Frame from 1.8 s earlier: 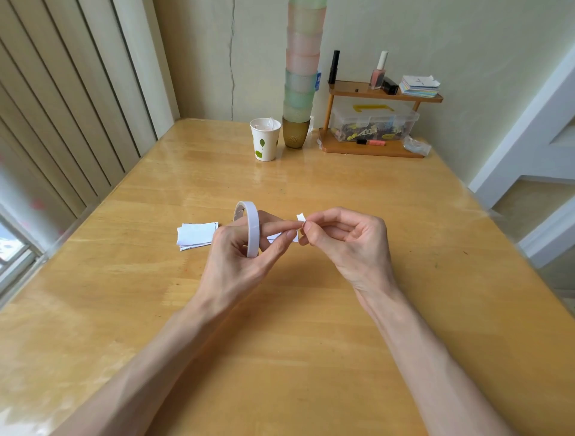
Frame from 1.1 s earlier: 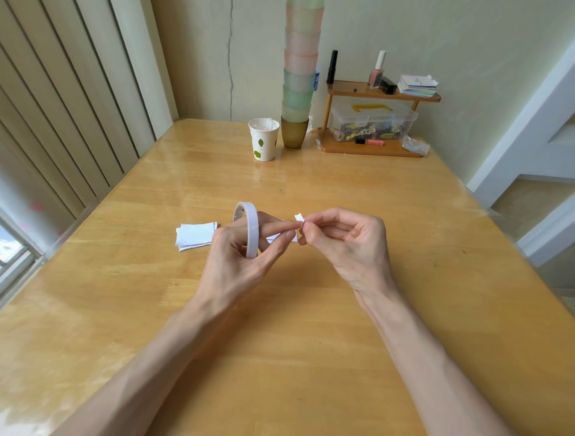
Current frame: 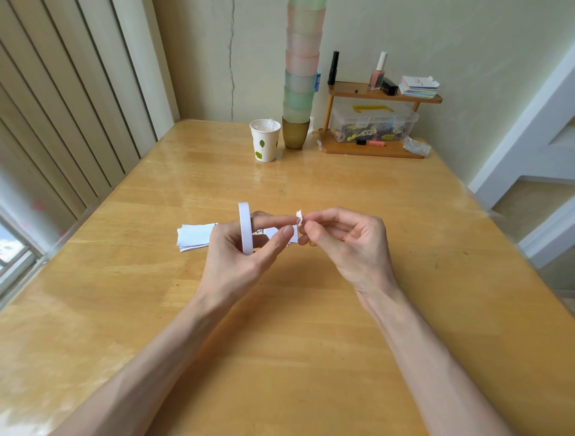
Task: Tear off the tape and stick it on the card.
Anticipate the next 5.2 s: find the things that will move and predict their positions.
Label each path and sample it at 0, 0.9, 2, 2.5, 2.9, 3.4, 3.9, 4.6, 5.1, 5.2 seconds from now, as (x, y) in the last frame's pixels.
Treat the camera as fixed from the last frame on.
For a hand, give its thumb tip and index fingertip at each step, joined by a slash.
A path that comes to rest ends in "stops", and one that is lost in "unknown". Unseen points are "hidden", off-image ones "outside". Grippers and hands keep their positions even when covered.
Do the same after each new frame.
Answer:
white double-sided tape roll: (245, 227) (232, 222) (217, 218) (215, 218) (231, 226) (239, 228) (240, 229) (217, 217) (230, 223) (233, 226)
small piece of double-sided tape: (299, 221) (281, 208) (264, 204) (261, 204) (276, 222) (281, 226) (285, 232) (294, 245) (291, 264) (290, 264)
white tape backing scrap: (299, 215) (347, 236) hidden hidden hidden hidden hidden hidden hidden hidden
pink and blue cartoon card with white back: (279, 233) (279, 233) (279, 232) (296, 219) (293, 270) stops
left hand: (291, 227)/(296, 223) (268, 217)/(275, 215) (251, 209)/(259, 210) (248, 209)/(256, 210) (268, 220)/(272, 228) (276, 224)/(282, 235) (277, 227)/(280, 235) (256, 212)/(253, 215) (265, 226)/(264, 229) (270, 231)/(268, 227)
right hand: (306, 228)/(306, 223) (353, 240)/(352, 238) (293, 239)/(294, 225) (311, 214)/(309, 215) (296, 256)/(294, 250) (293, 237)/(286, 231) (292, 233)/(293, 234) (300, 244)/(301, 248) (294, 263)/(296, 267) (293, 262)/(295, 267)

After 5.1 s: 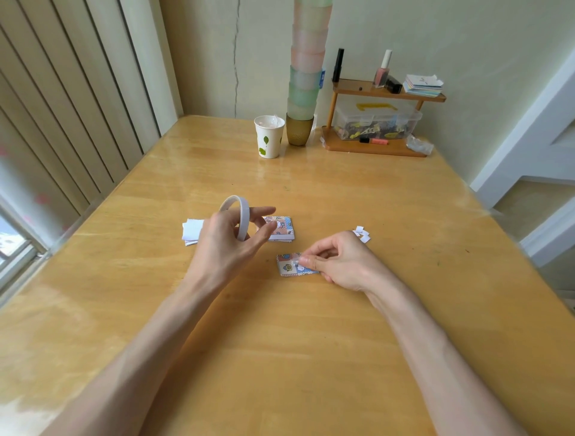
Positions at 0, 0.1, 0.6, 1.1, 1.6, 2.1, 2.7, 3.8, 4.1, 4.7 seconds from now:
white double-sided tape roll: (235, 218) (239, 220) (248, 233) (255, 239) (259, 244) (259, 244) (259, 244) (250, 231) (249, 234) (246, 236)
left hand: (271, 221)/(269, 223) (275, 225)/(274, 222) (285, 260)/(283, 260) (286, 268)/(290, 262) (290, 271)/(289, 265) (288, 269)/(289, 264) (288, 271)/(287, 266) (295, 253)/(282, 250) (296, 257)/(279, 256) (297, 268)/(282, 254)
right hand: (298, 258)/(300, 262) (297, 257)/(299, 262) (297, 259)/(299, 265) (296, 258)/(300, 262) (293, 258)/(299, 262) (305, 238)/(303, 263) (288, 256)/(302, 255) (292, 255)/(303, 251) (297, 245)/(304, 244) (297, 259)/(301, 249)

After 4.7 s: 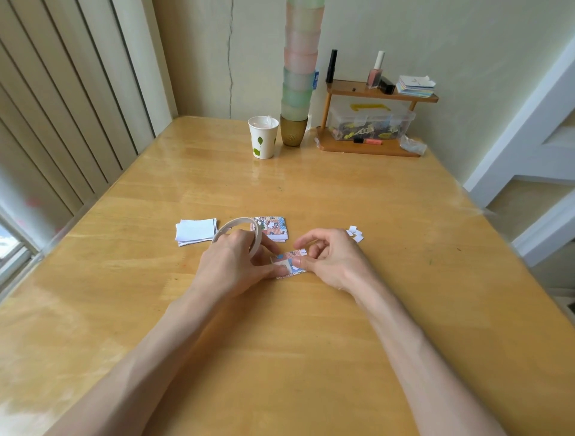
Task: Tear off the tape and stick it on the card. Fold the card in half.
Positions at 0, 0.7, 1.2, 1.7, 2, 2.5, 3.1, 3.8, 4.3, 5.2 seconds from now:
white double-sided tape roll: (239, 236) (227, 235) (210, 223) (211, 221) (210, 223) (217, 225) (224, 232) (229, 229) (228, 217) (228, 216)
pink and blue cartoon card with white back: (290, 263) (273, 263) (271, 266) (271, 266) (271, 266) hidden hidden hidden hidden hidden
cartoon patterned card with white back: (270, 227) (270, 227) (267, 231) (278, 236) (273, 259) (273, 261) (273, 261) (272, 248) (271, 228) (273, 224)
left hand: (290, 268)/(275, 254) (260, 264)/(255, 263) (247, 239)/(242, 240) (243, 233)/(243, 235) (241, 235)/(241, 235) (251, 241)/(248, 239) (266, 262)/(256, 251) (265, 244)/(252, 249) (263, 219)/(256, 236) (269, 217)/(264, 227)
right hand: (290, 259)/(294, 249) (269, 235)/(268, 225) (278, 237)/(281, 240) (286, 224)/(279, 224) (276, 244)/(275, 246) (275, 249)/(276, 251) (273, 256)/(274, 246) (279, 242)/(281, 232) (271, 228)/(271, 234) (278, 220)/(283, 232)

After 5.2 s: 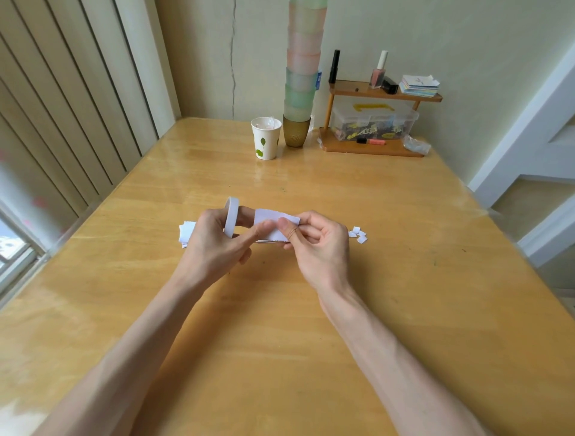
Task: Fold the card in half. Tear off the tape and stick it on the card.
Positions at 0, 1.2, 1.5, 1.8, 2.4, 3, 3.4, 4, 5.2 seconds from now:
white double-sided tape roll: (231, 218) (238, 219) (236, 218) (236, 219) (233, 219) (200, 204) (140, 194) (249, 234) (274, 219)
cartoon patterned card with white back: (276, 226) (278, 231) (274, 230) (278, 226) (274, 222) (255, 221) (194, 225) (200, 229) (200, 229)
left hand: (272, 218)/(267, 228) (270, 222)/(261, 236) (267, 214)/(269, 228) (271, 217)/(267, 234) (269, 215)/(264, 233) (241, 198)/(239, 197) (179, 175)/(176, 173) (287, 257)/(253, 261) (282, 227)/(276, 246)
right hand: (282, 221)/(286, 233) (281, 220)/(283, 221) (277, 223)/(279, 222) (283, 221)/(285, 233) (281, 227)/(282, 231) (274, 215)/(275, 215) (213, 212)/(219, 211) (272, 217)/(258, 198) (291, 220)/(293, 217)

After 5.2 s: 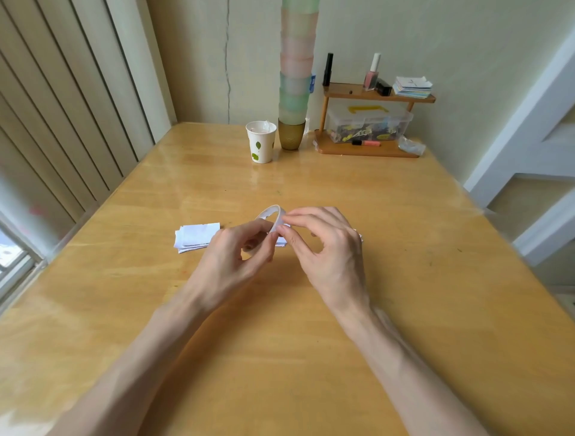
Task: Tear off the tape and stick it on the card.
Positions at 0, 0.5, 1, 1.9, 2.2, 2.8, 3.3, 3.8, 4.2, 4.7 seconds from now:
white double-sided tape roll: (269, 223) (268, 222) (257, 236) (256, 238) (260, 238) (268, 275) (219, 218) (230, 223) (214, 217) (219, 219)
small piece of white-backed tape: hidden hidden (279, 228) (279, 231) (280, 218) (271, 216) (280, 228) (278, 231) (266, 224) (267, 220)
left hand: (276, 231)/(271, 250) (272, 228)/(276, 244) (270, 227)/(269, 248) (270, 230)/(277, 247) (257, 216)/(262, 244) (286, 234)/(304, 279) (256, 211)/(265, 202) (275, 226)/(274, 229) (259, 221)/(254, 228) (260, 221)/(258, 226)
right hand: (285, 224)/(288, 221) (286, 224)/(291, 208) (286, 227)/(285, 224) (279, 237)/(281, 238) (278, 225)/(280, 221) (279, 236)/(273, 213) (290, 249)/(277, 229) (287, 251)/(277, 234) (276, 254)/(263, 223) (269, 259)/(265, 215)

